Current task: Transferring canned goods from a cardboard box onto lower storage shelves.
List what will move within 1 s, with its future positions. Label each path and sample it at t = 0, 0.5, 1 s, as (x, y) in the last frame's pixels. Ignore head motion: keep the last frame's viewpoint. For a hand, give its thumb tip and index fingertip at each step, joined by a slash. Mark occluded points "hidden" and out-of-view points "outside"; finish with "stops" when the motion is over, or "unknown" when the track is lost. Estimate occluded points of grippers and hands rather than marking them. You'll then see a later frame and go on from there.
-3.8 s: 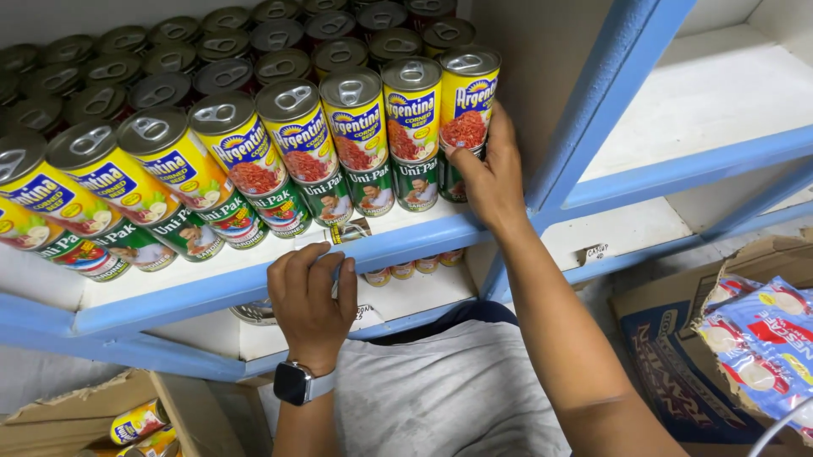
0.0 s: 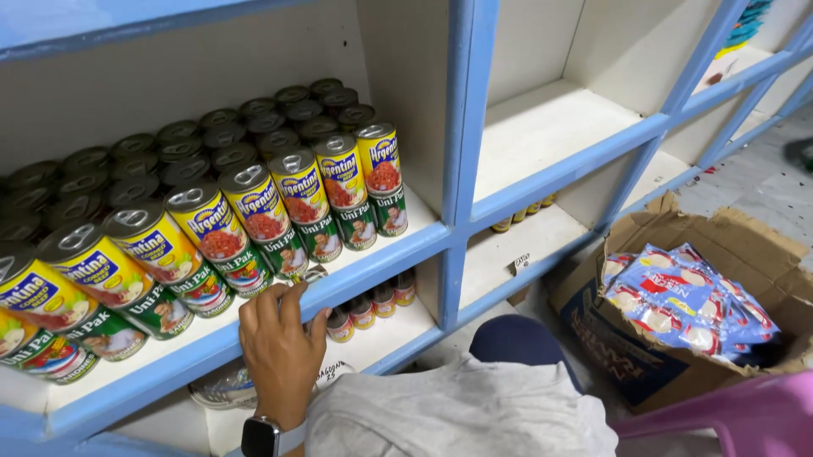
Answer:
left hand: (327, 311)/(301, 284) (219, 230)/(177, 193) (150, 6)/(99, 2)

